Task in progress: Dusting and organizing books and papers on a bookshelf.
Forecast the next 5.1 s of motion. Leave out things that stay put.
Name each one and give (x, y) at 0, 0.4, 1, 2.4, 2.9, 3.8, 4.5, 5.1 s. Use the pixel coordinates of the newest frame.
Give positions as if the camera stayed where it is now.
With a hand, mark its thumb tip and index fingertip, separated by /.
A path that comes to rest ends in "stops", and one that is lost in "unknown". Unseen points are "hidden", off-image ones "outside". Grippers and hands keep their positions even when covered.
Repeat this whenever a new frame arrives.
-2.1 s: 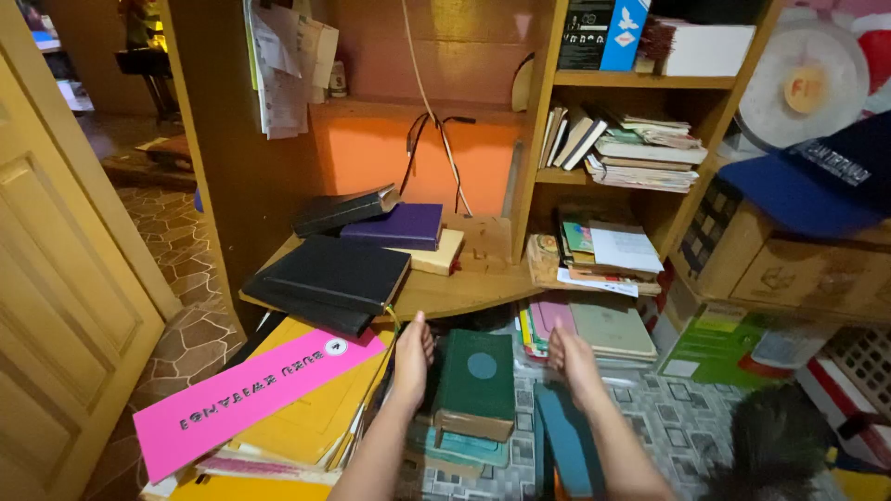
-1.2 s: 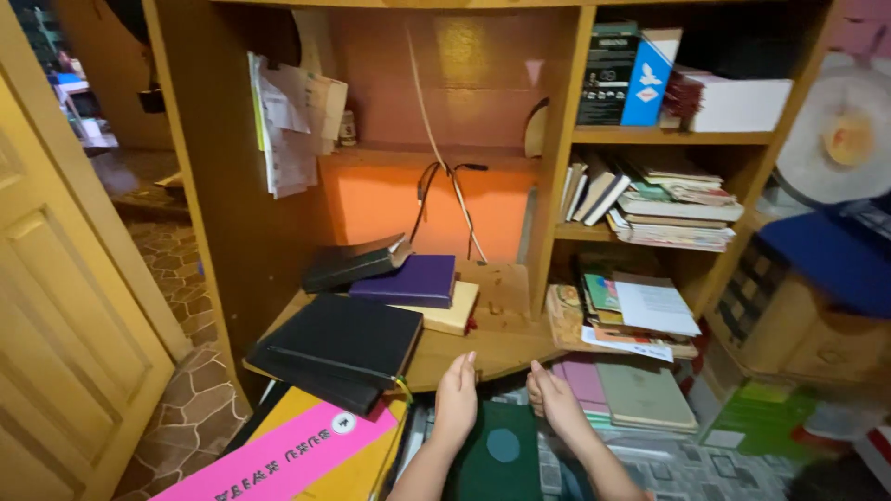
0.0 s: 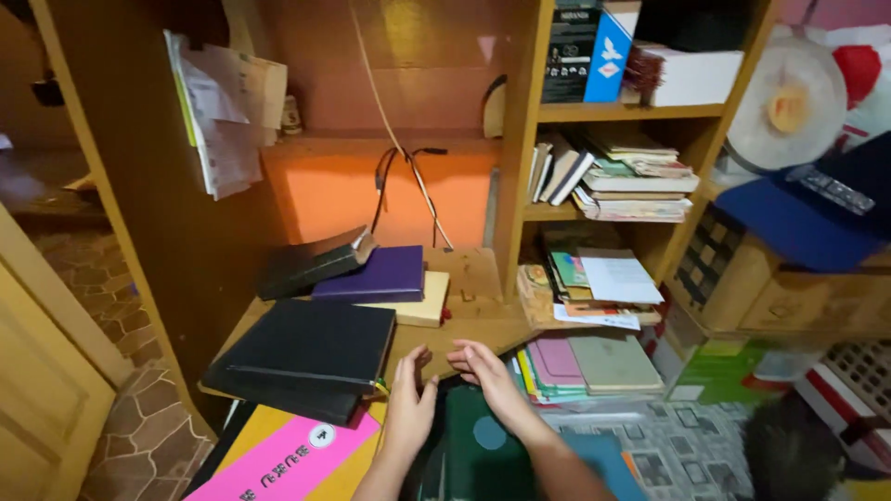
black hardcover notebook with yellow ribbon: (317, 342) (317, 342) (317, 342) (492, 402) (530, 392) (613, 490) (597, 459) (597, 459)
black leather zippered book: (276, 392) (276, 392) (276, 392) (276, 392) (276, 392) (276, 392) (276, 392) (294, 359)
left hand: (433, 378)/(423, 348) (473, 395)/(462, 368) (444, 364)/(432, 334) (495, 427)/(460, 388) (524, 409)/(488, 389) (596, 485)/(560, 461) (523, 403)/(495, 360) (317, 388)/(284, 367)
right hand: (471, 352)/(454, 345) (525, 367)/(503, 362) (499, 355)/(480, 352) (545, 394)/(545, 374) (607, 401)/(606, 391) (645, 451)/(647, 454) (556, 391)/(553, 376) (384, 340)/(390, 332)

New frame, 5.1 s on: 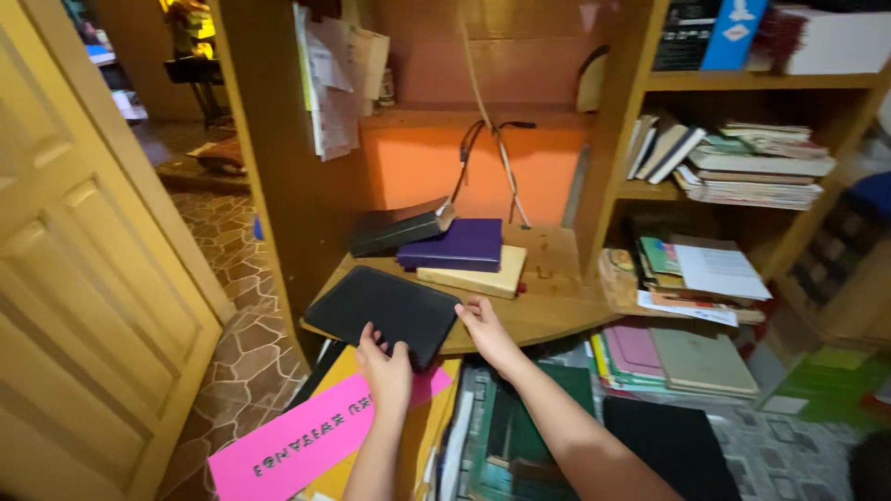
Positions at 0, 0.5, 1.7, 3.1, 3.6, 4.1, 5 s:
black leather zippered book: (383, 315) (380, 310) (518, 334) (689, 470) (703, 433) stops
dark brown Bible with gold lettering: (401, 225) (401, 225) (401, 225) (401, 225) (401, 225) (401, 225) (364, 226)
left hand: (398, 344)/(370, 323) (385, 341)/(352, 337) (483, 352)/(469, 330) (676, 444)/(631, 419) (501, 303)/(472, 280) (436, 245)/(402, 209) (364, 214)/(345, 209)
right hand: (460, 308)/(465, 301) (429, 297)/(447, 283) (564, 315)/(546, 324) (727, 429)/(743, 407) (560, 288)/(559, 278) (476, 253)/(482, 234) (475, 257)/(483, 235)

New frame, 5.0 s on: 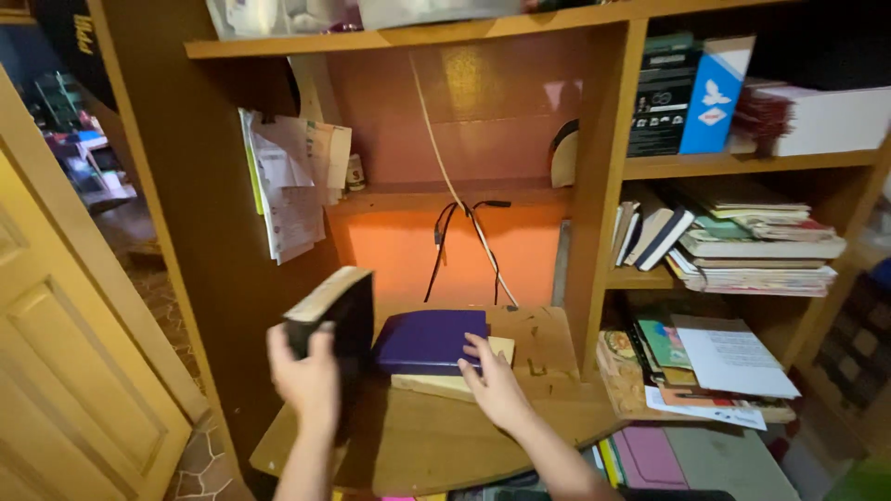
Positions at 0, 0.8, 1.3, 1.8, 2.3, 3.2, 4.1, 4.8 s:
dark brown Bible with gold lettering: (334, 334) (551, 462) (650, 492) outside outside outside stops
purple book: (430, 341) (430, 341) (430, 341) (430, 341) (430, 341) (430, 341) (445, 377) outside
left hand: (329, 329)/(308, 324) (496, 420)/(539, 427) outside outside outside (484, 397)/(456, 342) (458, 424)/(453, 375) (616, 447)/(613, 433)
right hand: (460, 365)/(469, 336) (640, 470)/(600, 449) outside outside outside (490, 402)/(505, 367) (501, 418)/(505, 389) (749, 468)/(706, 428)

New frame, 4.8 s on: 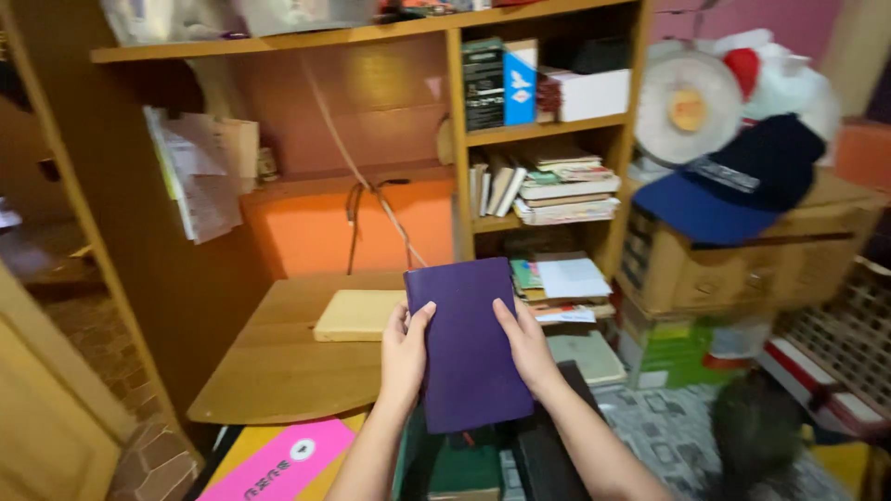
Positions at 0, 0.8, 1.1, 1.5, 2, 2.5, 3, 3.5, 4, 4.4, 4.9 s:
purple book: (468, 344) (555, 414) (551, 416) (555, 424) (571, 409) stops
cream book with red ribbon: (362, 315) (362, 315) (362, 315) (362, 315) (362, 315) (362, 315) (357, 312) (369, 323) (385, 369) (432, 352) (522, 382)
left hand: (428, 308)/(431, 304) (543, 379)/(500, 364) (548, 386)/(503, 368) (547, 390)/(500, 374) (476, 340)/(425, 317) (393, 327)/(355, 301) (396, 337)/(361, 309) (412, 371)/(380, 324) (397, 410)/(392, 374) (414, 372)/(398, 357) (467, 336)/(479, 342)
right hand: (500, 304)/(488, 294) (581, 371)/(575, 372) (581, 376)/(588, 373) (580, 384)/(596, 372) (532, 348)/(551, 319) (406, 328)/(418, 303) (388, 318)/(407, 289) (399, 337)/(420, 311) (432, 364)/(447, 356) (490, 334)/(481, 321) (538, 334)/(528, 326)

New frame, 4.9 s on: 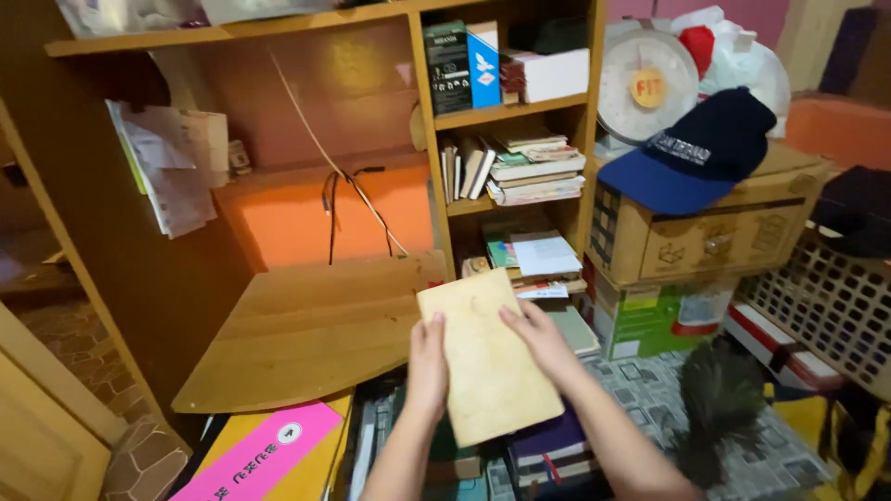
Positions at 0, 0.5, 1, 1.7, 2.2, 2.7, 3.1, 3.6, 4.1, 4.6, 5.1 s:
black hardcover notebook with yellow ribbon: hidden hidden hidden outside outside outside (643, 491) stops
dark brown Bible with gold lettering: (553, 470) (553, 470) (553, 470) (593, 476) (628, 488) (655, 481) (645, 469) stops
purple book: (550, 440) (550, 440) (550, 440) (573, 472) (562, 442) (577, 424) (574, 409) stops
cream book with red ribbon: (489, 356) (540, 389) (547, 399) (555, 401) (595, 405) (621, 398) (617, 388) stops
book stack topped by green book with round sticker: (452, 459) (452, 459) (452, 459) (452, 459) (452, 459) (452, 459) (452, 459) (452, 459) (439, 427) (491, 440) (496, 424)
left hand: (437, 317)/(450, 323) (507, 366)/(487, 356) (505, 371)/(499, 370) (506, 415)/(538, 426) (545, 415)/(590, 432) (565, 410)/(596, 422) (517, 374)/(506, 363) (385, 409)/(383, 415) (404, 406)/(403, 424) (462, 428)/(453, 445) (462, 411)/(467, 424)
right hand: (503, 311)/(497, 306) (546, 346)/(540, 353) (572, 354)/(575, 343) (598, 411)/(579, 415) (642, 428)/(616, 432) (667, 427)/(646, 432) (676, 313)/(651, 306) (477, 390)/(479, 386) (460, 414)/(455, 409) (511, 426)/(523, 419) (517, 410)/(519, 410)

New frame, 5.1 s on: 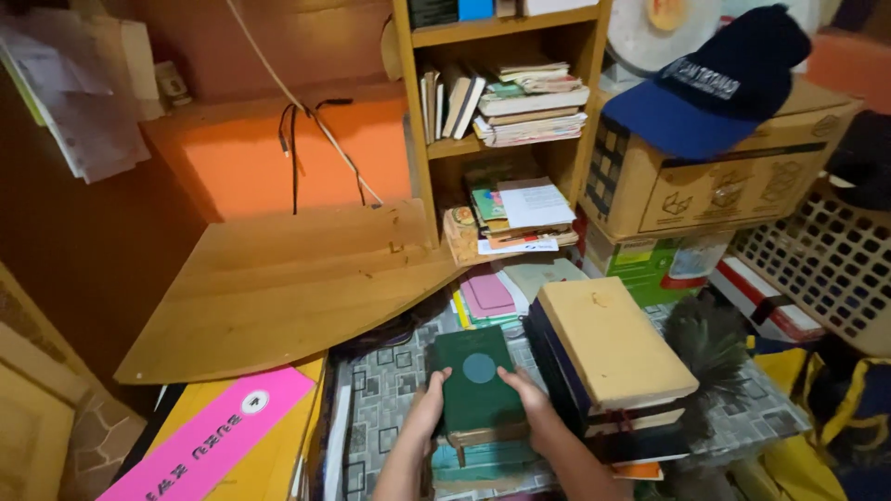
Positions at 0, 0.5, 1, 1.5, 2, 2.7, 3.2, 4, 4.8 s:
pink receipt book: (209, 438) (209, 438) (209, 438) (131, 491) outside (181, 442) stops
dark feather duster: (706, 348) (706, 348) (706, 348) (706, 348) (706, 348) (706, 348) (706, 348) (697, 374) (765, 304)
left hand: (443, 370)/(449, 381) (426, 375)/(423, 377) (308, 365)/(312, 356) (152, 433)/(148, 426) (187, 436)/(129, 435) (363, 299)/(371, 292) (564, 269)/(571, 267) (678, 316)/(646, 309) (662, 311)/(652, 298)
right hand: (502, 368)/(502, 365) (501, 360)/(506, 345) (397, 369)/(392, 346) (277, 401)/(273, 392) (266, 379)/(260, 377) (436, 297)/(426, 288) (624, 277)/(606, 268) (688, 375)/(687, 364) (752, 361)/(764, 328)

